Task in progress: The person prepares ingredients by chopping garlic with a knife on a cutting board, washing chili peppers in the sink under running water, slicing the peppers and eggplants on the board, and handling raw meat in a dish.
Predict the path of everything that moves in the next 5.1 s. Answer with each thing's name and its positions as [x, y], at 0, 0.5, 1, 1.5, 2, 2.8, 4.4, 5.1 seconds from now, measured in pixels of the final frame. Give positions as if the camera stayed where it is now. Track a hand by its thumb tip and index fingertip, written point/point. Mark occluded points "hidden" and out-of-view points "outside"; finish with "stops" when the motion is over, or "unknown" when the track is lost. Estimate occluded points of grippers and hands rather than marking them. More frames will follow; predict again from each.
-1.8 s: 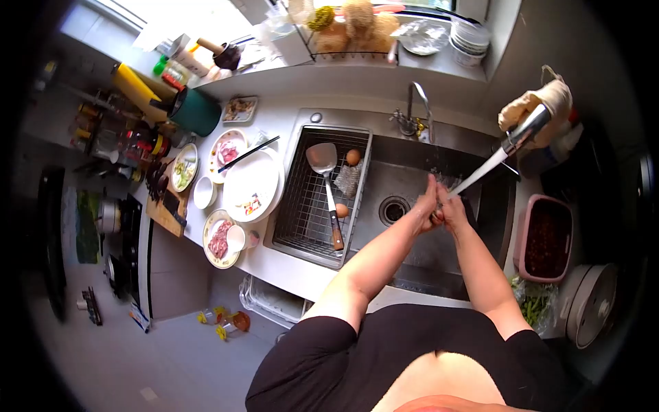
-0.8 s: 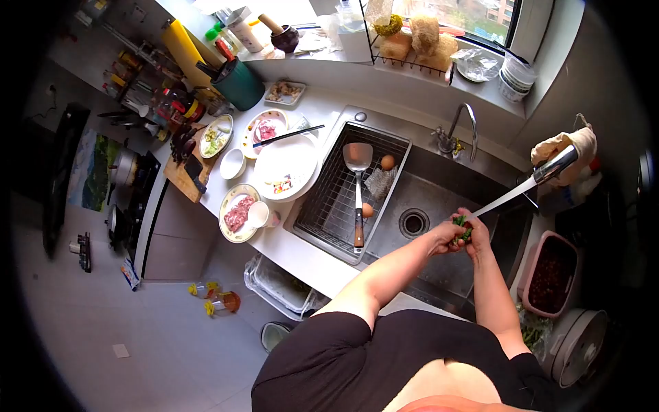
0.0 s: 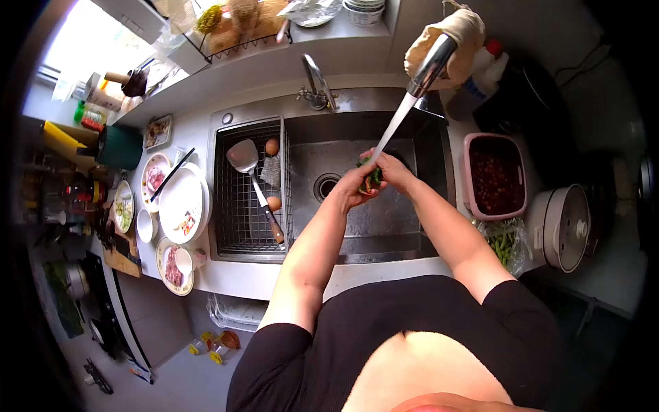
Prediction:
bunch of red and green chili peppers: [371, 176] [353, 153] [357, 156] [368, 162] [366, 158] [356, 180] [369, 221] [127, 299]
left hand: [374, 163]/[380, 169] [363, 149]/[363, 149] [365, 151]/[368, 153] [373, 158]/[377, 158] [369, 155]/[375, 157] [356, 190]/[359, 182] [352, 233]/[361, 219] [123, 296]/[123, 291]
right hand: [373, 151]/[363, 158] [366, 168]/[363, 173] [363, 165]/[362, 178] [375, 170]/[386, 180] [371, 170]/[373, 178] [440, 109]/[446, 102] [412, 194]/[409, 187] [152, 318]/[148, 311]

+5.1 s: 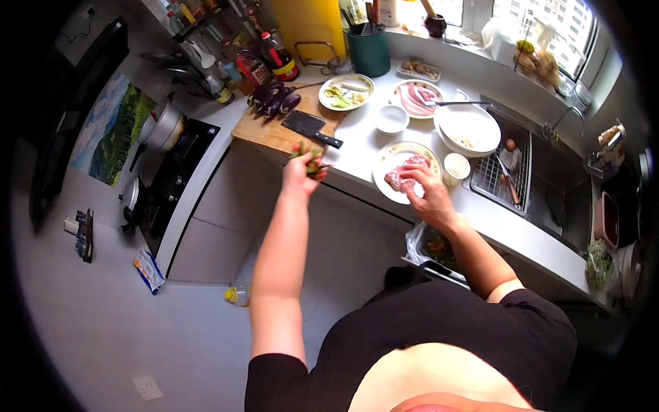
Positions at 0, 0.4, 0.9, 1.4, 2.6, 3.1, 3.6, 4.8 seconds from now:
bunch of red and green chili peppers: [309, 161] [254, 158] [280, 130] [312, 121] stops
hammered cleaver with black handle: [308, 127] [307, 126] [310, 124] [321, 117] [308, 122] [310, 124] [314, 119] [308, 124]
left hand: [310, 152]/[314, 148] [254, 149]/[257, 148] [284, 129]/[284, 129] [311, 131]/[310, 112] [305, 127]/[309, 120] [304, 125]/[309, 119] [304, 127]/[305, 120] [300, 128]/[301, 125]
right hand: [407, 186]/[405, 176] [325, 145]/[322, 130] [319, 135]/[322, 122] [315, 130]/[323, 128] [304, 132]/[312, 128] [308, 135]/[316, 134] [312, 128]/[319, 129] [306, 134]/[311, 132]

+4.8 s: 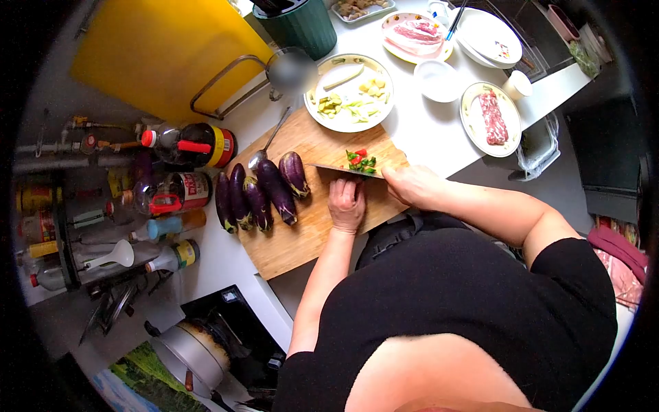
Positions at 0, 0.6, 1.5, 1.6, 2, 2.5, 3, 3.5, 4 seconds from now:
hammered cleaver with black handle: [352, 172] [373, 184] [363, 183] [366, 187] [344, 177] [363, 191] [347, 172] [364, 194] [353, 176]
left hand: [358, 186]/[357, 182] [362, 187]/[358, 178] [359, 196]/[352, 184] [359, 194]/[354, 184] [357, 191]/[354, 186] [357, 202]/[349, 192] [356, 196]/[352, 192] [354, 201]/[347, 192] [353, 201]/[350, 196]
right hand: [393, 187]/[396, 178] [415, 201]/[420, 193] [407, 201]/[411, 193] [409, 204]/[413, 196] [384, 193]/[389, 186] [405, 210]/[410, 202] [384, 193]/[387, 186] [406, 213]/[412, 205] [390, 198]/[394, 192]

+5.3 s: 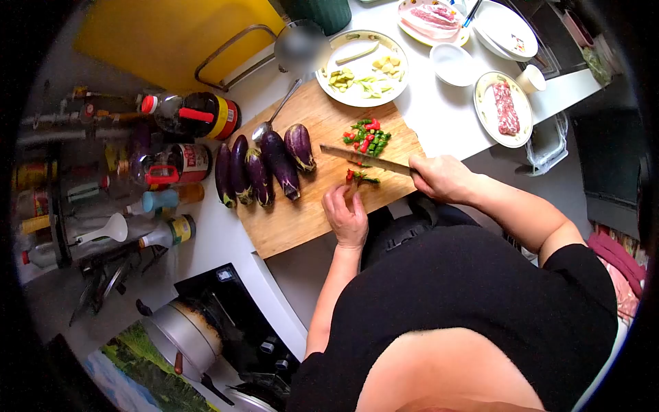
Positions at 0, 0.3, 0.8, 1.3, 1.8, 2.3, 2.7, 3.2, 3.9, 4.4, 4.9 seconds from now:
hammered cleaver with black handle: [369, 161] [375, 175] [375, 166] [361, 168] [369, 158] [371, 166] [372, 168] [392, 144] [407, 128] [397, 124] [397, 131]
pale scallion stalk piece: [356, 54] [356, 54] [356, 54] [356, 54] [356, 54] [356, 54] [356, 54] [367, 42] outside outside outside
left hand: [357, 193]/[347, 185] [373, 187]/[360, 179] [367, 178]/[352, 178] [366, 183]/[352, 176] [350, 183]/[342, 180] [326, 175]/[322, 169] [351, 82]/[346, 75] [363, 46]/[361, 45] outside outside [352, 59]/[354, 56]
right hand: [415, 177]/[418, 169] [423, 185]/[425, 174] [425, 179]/[426, 171] [405, 181]/[409, 173] [417, 171]/[418, 165] [414, 179]/[419, 175] [420, 180]/[423, 177] [433, 158]/[432, 154] [431, 133]/[430, 130] [432, 130]/[430, 128] [444, 138]/[446, 137]

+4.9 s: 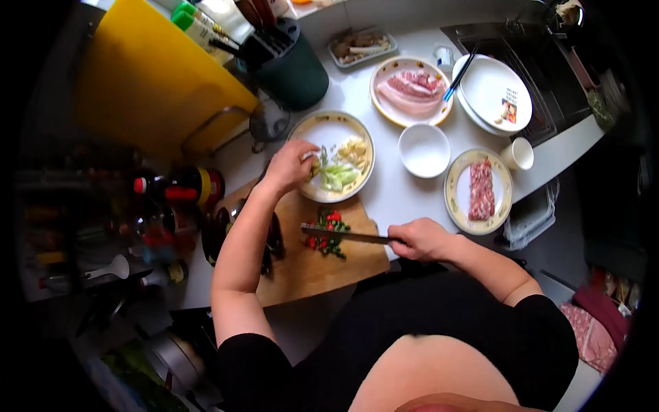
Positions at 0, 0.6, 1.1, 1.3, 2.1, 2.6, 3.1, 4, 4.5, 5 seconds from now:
bunch of red and green chili peppers: [327, 233] [327, 233] [333, 230] [336, 234] [331, 233] [323, 134] [326, 126] [323, 137] stops
hammered cleaver with black handle: [347, 235] [347, 236] [377, 242] [367, 240] [337, 244] [329, 142] [343, 122] [359, 128] [353, 170] [344, 240]
small green chili piece: hidden hidden hidden hidden hidden hidden hidden hidden [305, 177] [315, 233]
left hand: [312, 155]/[316, 150] [317, 260]/[296, 239] [341, 252]/[321, 208] [347, 260]/[332, 215] [343, 238]/[319, 219] [328, 121]/[322, 116] [325, 119]/[324, 118] [336, 163]/[326, 161] [310, 179]/[307, 180] [316, 244]/[307, 238]
right hand: [393, 244]/[396, 240] [386, 268]/[392, 260] [390, 272]/[391, 282] [378, 269]/[377, 279] [344, 279]/[346, 289] [331, 177]/[336, 187] [351, 157]/[353, 166] [370, 168]/[372, 178] [384, 217]/[394, 219] [384, 265]/[392, 262]

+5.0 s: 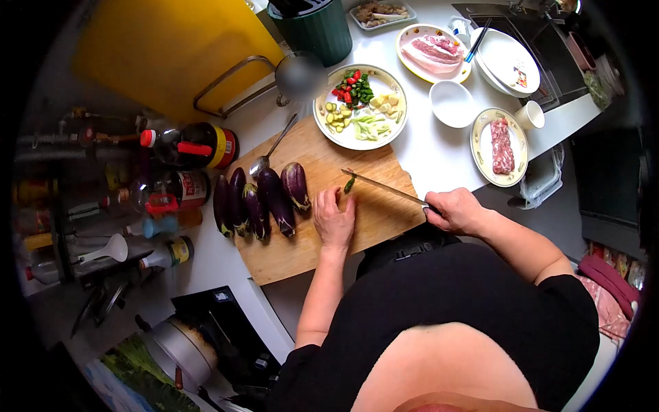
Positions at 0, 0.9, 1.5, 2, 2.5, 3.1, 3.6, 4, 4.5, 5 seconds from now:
hammered cleaver with black handle: [385, 187] [392, 179] [437, 153] [414, 168] [371, 204] [376, 177] [359, 199] [367, 207] [339, 193] [347, 202]
short plump purple eggplant: [295, 185] [295, 185] [295, 185] [295, 185] [295, 186] [323, 188] [353, 204] stops
small green chili piece: [349, 184] [354, 180] [350, 119] hidden hidden hidden hidden hidden hidden hidden
left hand: [350, 197]/[341, 190] [356, 185]/[347, 182] [357, 126]/[348, 122] [309, 120]/[302, 126] [304, 208]/[289, 202] [337, 199]/[307, 192] [344, 197]/[341, 207] [345, 195]/[341, 191] [347, 194]/[340, 195] [345, 194]/[341, 201]
right hand: [428, 211]/[435, 207] [433, 208]/[438, 204] [466, 197]/[473, 199] [451, 201]/[457, 200] [415, 215]/[423, 209] [418, 197]/[425, 193] [411, 219]/[401, 202] [421, 226]/[410, 210] [384, 211]/[376, 198] [402, 219]/[387, 205]

